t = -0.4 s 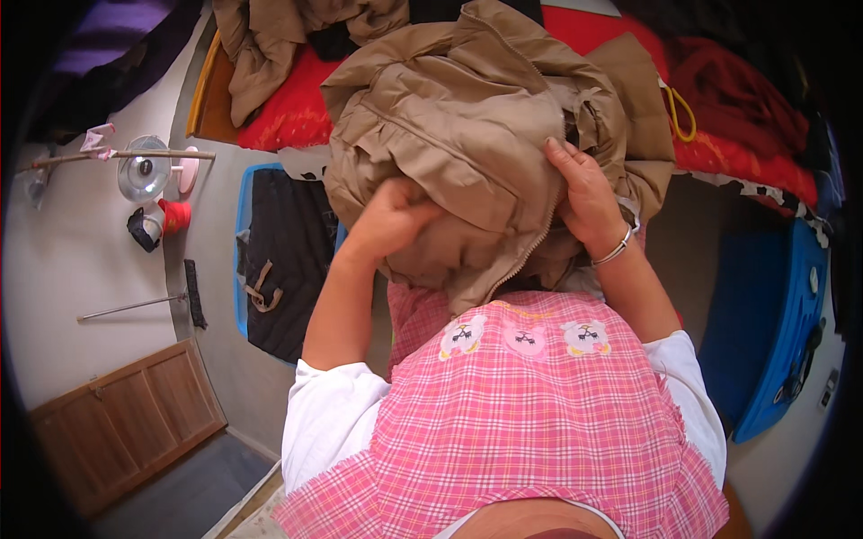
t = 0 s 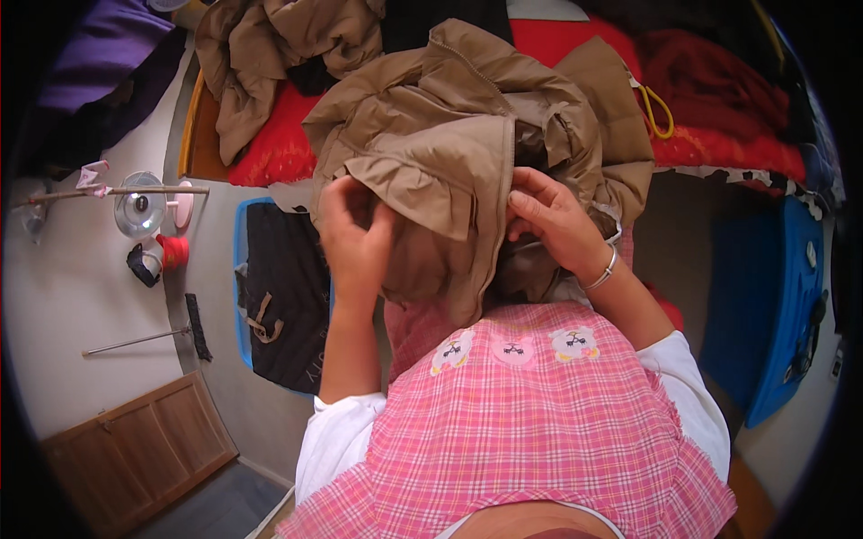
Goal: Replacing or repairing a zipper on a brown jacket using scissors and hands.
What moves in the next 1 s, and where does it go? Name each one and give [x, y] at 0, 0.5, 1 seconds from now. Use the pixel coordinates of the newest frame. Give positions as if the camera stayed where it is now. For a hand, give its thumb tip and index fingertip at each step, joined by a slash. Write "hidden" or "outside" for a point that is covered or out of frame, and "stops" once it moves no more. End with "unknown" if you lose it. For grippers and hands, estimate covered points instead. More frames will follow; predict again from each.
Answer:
brown padded jacket: [465, 168] [479, 164] [488, 161]
left hand: [386, 194]/[368, 180] [478, 200]/[467, 190] [400, 178]/[395, 153]
right hand: [513, 197]/[493, 179] [586, 194]/[570, 165] [643, 115]/[648, 94]

